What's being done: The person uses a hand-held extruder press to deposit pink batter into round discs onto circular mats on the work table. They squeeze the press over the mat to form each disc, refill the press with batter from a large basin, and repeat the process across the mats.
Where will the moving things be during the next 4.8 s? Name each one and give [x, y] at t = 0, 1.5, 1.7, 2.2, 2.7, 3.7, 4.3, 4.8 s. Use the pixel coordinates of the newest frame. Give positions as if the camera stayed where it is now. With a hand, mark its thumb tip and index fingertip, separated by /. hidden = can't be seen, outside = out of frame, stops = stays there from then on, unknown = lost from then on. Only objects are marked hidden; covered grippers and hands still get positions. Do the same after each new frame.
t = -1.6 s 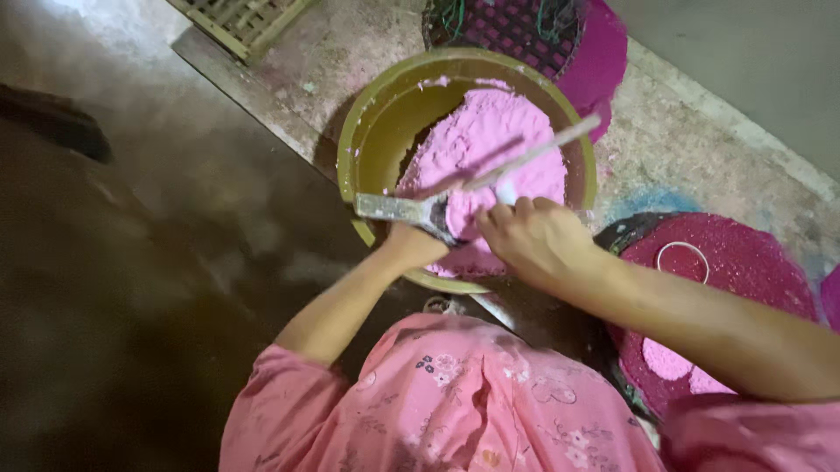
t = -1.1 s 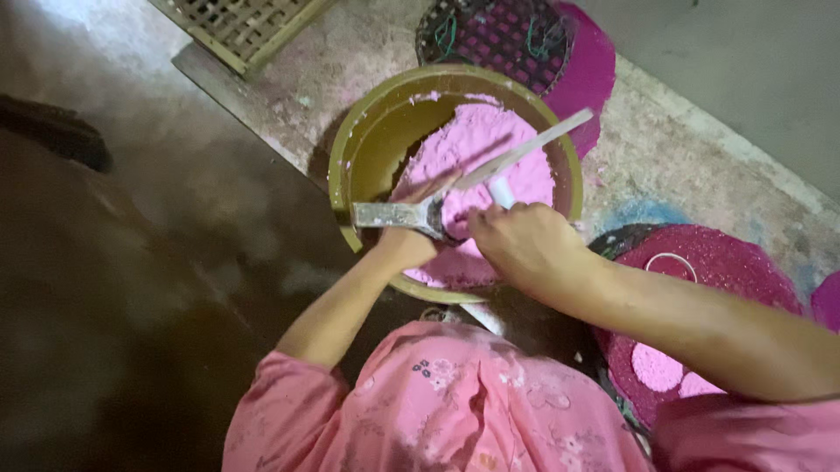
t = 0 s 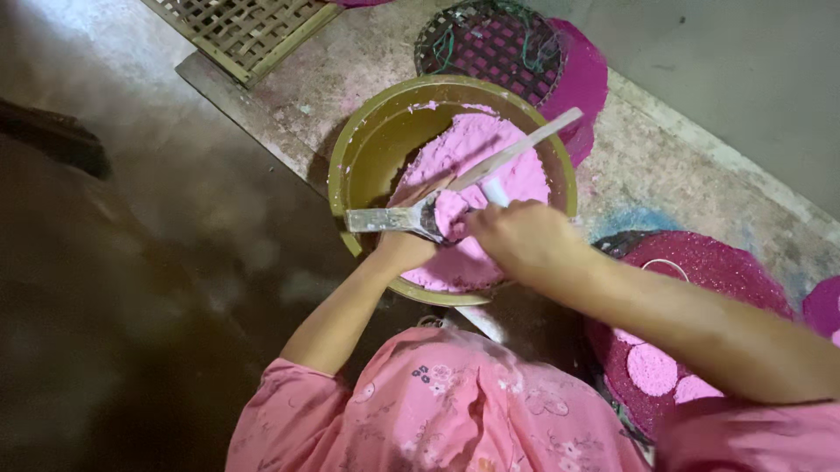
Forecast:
metal hand extruder press with brass barrel: [436, 215] [389, 168] [347, 134] [542, 273] [623, 392] [838, 448] [781, 414] [722, 374]
thin flat wooden stick: hidden [448, 199] [444, 228] [411, 246] [378, 264] stops
round dark red mesh mat on basket tray: [696, 315] [696, 315] [696, 315] [696, 315] [696, 315] [726, 370] [723, 357] [723, 357]
left hand: [460, 216]/[455, 170] [405, 167]/[389, 134] [367, 142]/[351, 117] [525, 314]/[542, 285] [597, 389]/[619, 376] [589, 345]/[590, 301] [670, 361]/[670, 303] [667, 280]/[692, 263]
right hand: [485, 236]/[474, 221] [462, 226]/[456, 212] [455, 243]/[452, 248] [706, 253]/[679, 179] [652, 432]/[710, 392] outside/[766, 455] outside/[722, 444] [783, 425]/[720, 448]

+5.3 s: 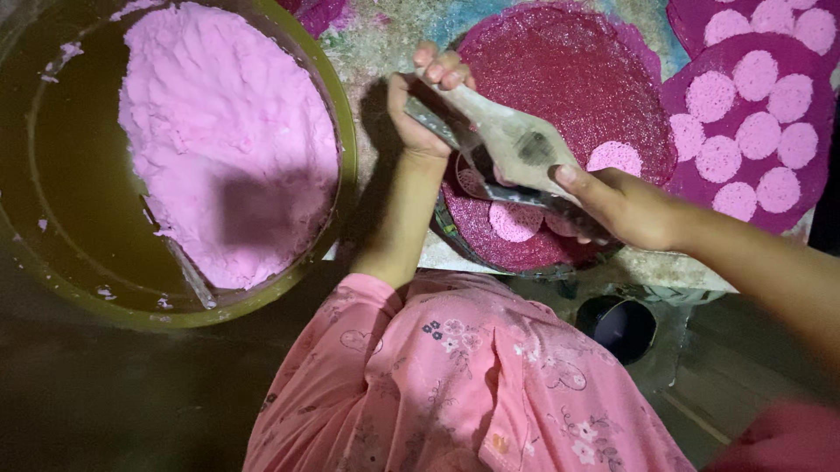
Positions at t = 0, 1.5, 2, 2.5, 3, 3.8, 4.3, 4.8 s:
metal hand extruder press with brass barrel: [518, 155] [491, 142] [657, 190] [678, 208] [651, 201] [566, 171] [576, 166] [515, 156]
thin white ring mold: [483, 173] [483, 173] [474, 180] [474, 104] [460, 172] [472, 202] stops
round dark red mesh mat on basket tray: [551, 131] [551, 131] [551, 131] [540, 158] [524, 147] [531, 146] [527, 145] [524, 172]
left hand: [407, 60]/[419, 62] [381, 35]/[415, 23] [473, 211]/[484, 123] [433, 102]/[428, 48] [461, 203]/[457, 198] [443, 121]/[422, 97] [419, 108]/[381, 79] [375, 53]/[420, 68]
right hand: [561, 170]/[570, 227] [538, 184]/[525, 174] [686, 268]/[634, 217] [706, 282]/[651, 262] [682, 271]/[624, 228] [619, 224]/[573, 226] [633, 220]/[579, 206] [568, 160]/[578, 216]

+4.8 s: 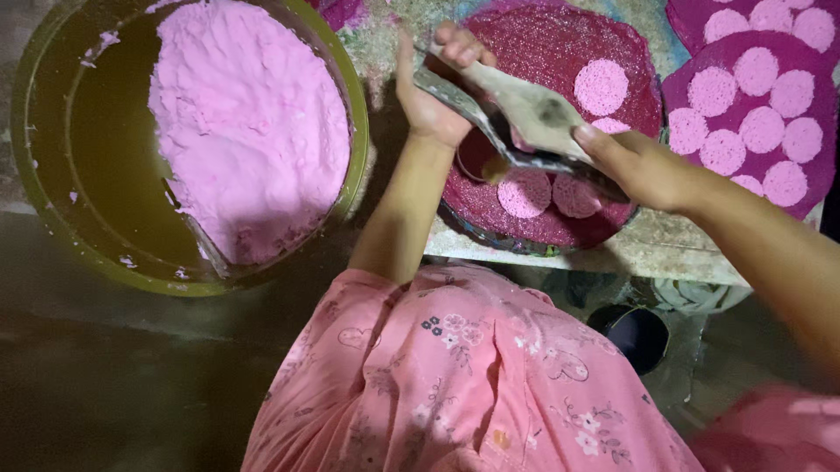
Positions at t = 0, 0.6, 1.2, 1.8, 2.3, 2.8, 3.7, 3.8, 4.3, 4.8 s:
metal hand extruder press with brass barrel: [529, 125] [519, 120] [512, 123] [506, 101] [554, 76] [652, 124] [408, 317] [387, 308] [164, 203] [29, 191]
thin flat wooden stick: [198, 233] [198, 233] [198, 233] [198, 233] [198, 233] [198, 233] [198, 233] [198, 233] [169, 207] [141, 181]
thin white ring mold: [483, 155] [483, 155] [483, 155] [483, 155] [483, 155] [488, 148] [480, 54] stops
left hand: [398, 26]/[439, 39] [394, 39]/[426, 58] [386, 33]/[423, 57] [389, 15]/[434, 27] [450, 136]/[443, 90] [482, 178]/[475, 87] [397, 308]/[417, 239] [367, 299]/[378, 240] [165, 247]/[199, 210] [94, 205]/[86, 194]
right hand: [581, 129]/[592, 188] [554, 134]/[575, 154] [549, 135]/[564, 162] [549, 116]/[559, 142] [594, 110]/[572, 140] [671, 185]/[615, 179] [465, 314]/[476, 271] [434, 306]/[446, 271] [281, 44]/[241, 60] [192, 195]/[219, 188]

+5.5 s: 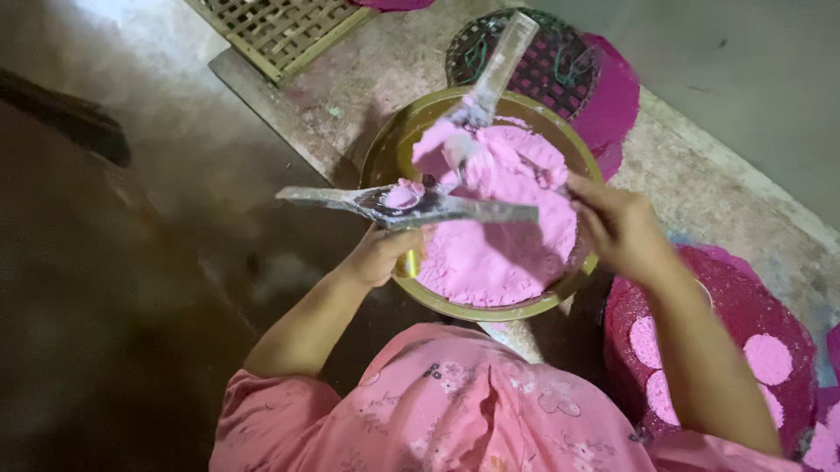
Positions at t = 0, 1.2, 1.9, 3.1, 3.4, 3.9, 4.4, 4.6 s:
metal hand extruder press with brass barrel: [413, 197] [397, 148] [423, 185] [418, 170] [450, 208] [410, 190] [398, 177] [404, 173]
thin flat wooden stick: [549, 182] [506, 211] [457, 151] [471, 218] [474, 213] [456, 211] [467, 186] [448, 208]
left hand: [420, 236]/[430, 227] [415, 149]/[382, 91] [437, 202]/[438, 189] [429, 178]/[389, 115] [462, 212]/[458, 160] [434, 196]/[422, 159] [422, 179]/[391, 140] [410, 173]/[384, 130]
right hand: [575, 207]/[565, 179] [541, 235]/[527, 212] [522, 217]/[490, 170] [517, 244]/[503, 227] [505, 236]/[497, 221] [515, 240]/[503, 212] [513, 216]/[505, 196] [491, 247]/[480, 219]

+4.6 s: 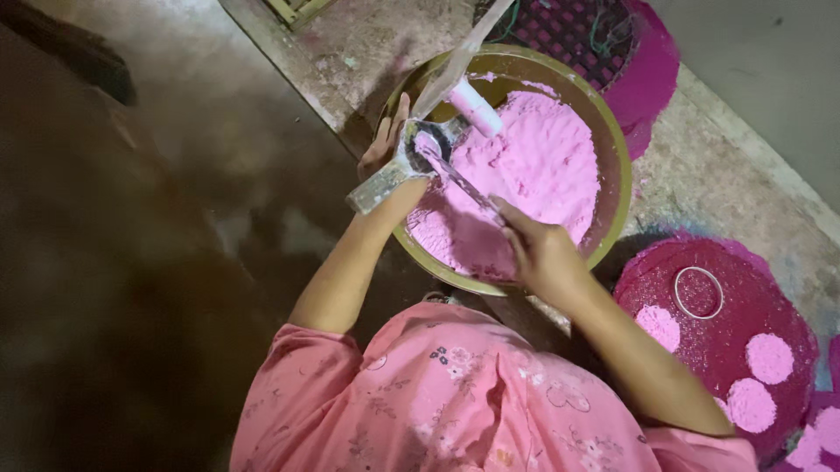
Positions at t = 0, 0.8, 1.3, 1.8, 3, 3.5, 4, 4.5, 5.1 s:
metal hand extruder press with brass barrel: [425, 147] [366, 130] [581, 312] [652, 393] outside [757, 453] [758, 454] [751, 432] [713, 419]
thin flat wooden stick: [466, 186] [473, 202] [464, 233] stops
thin white ring mold: [698, 292] [698, 292] [698, 292] [698, 292] [662, 371] [716, 389] [716, 389] [652, 372] [633, 372]
round dark red mesh mat on basket tray: [715, 344] [715, 344] [715, 344] [715, 344] [715, 344] [710, 385] [695, 383] [703, 395] [703, 395]
left hand: [431, 147]/[409, 99] [400, 170]/[406, 157] [579, 337]/[585, 308] [628, 403]/[648, 380] [591, 374]/[610, 370] [607, 333]/[603, 278] [599, 331]/[600, 284] [612, 352]/[634, 347] [649, 369]/[677, 348]
right hand: [508, 233]/[500, 202] [522, 208]/[532, 156] [696, 371]/[732, 314] outside/[668, 404] outside outside outside outside/[711, 461] outside/[669, 468]

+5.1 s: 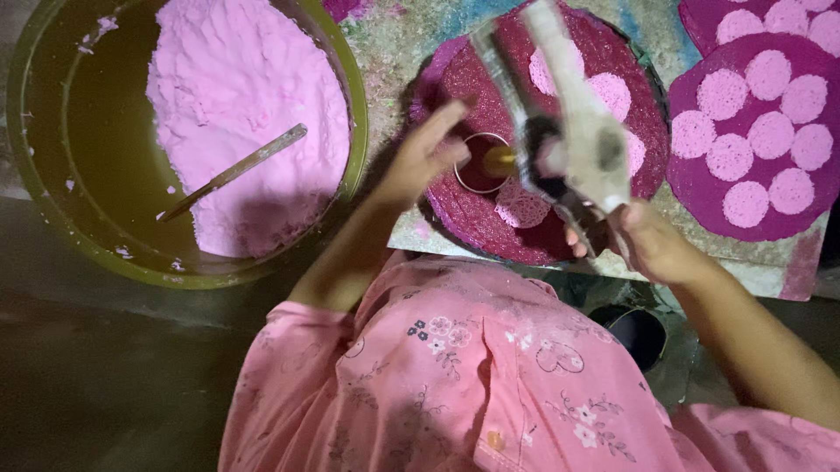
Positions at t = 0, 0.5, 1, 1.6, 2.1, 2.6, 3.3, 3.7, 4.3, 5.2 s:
metal hand extruder press with brass barrel: [567, 151] [521, 135] [517, 136] [506, 140] [510, 120] [572, 128] [683, 184] [705, 197] [694, 168] [713, 194]
thin white ring mold: [483, 163] [483, 163] [483, 163] [483, 163] [483, 163] [483, 163] [483, 163] [483, 163] [483, 163] [526, 137]
left hand: [473, 158]/[491, 113] [382, 50]/[418, 64] [404, 61]/[428, 72] [391, 58]/[419, 74] [396, 31]/[423, 50] [465, 161]/[455, 122] [494, 155]/[479, 135] [478, 110]/[488, 114] [451, 188]/[428, 96] [514, 175]/[522, 82]
right hand: [630, 210]/[565, 219] [572, 154]/[592, 210] [563, 159]/[582, 186] [545, 159]/[562, 193] [548, 141]/[561, 155] [619, 196]/[576, 182] [686, 261]/[641, 224] [703, 266]/[662, 227] [695, 239]/[652, 194] [703, 267]/[657, 230]

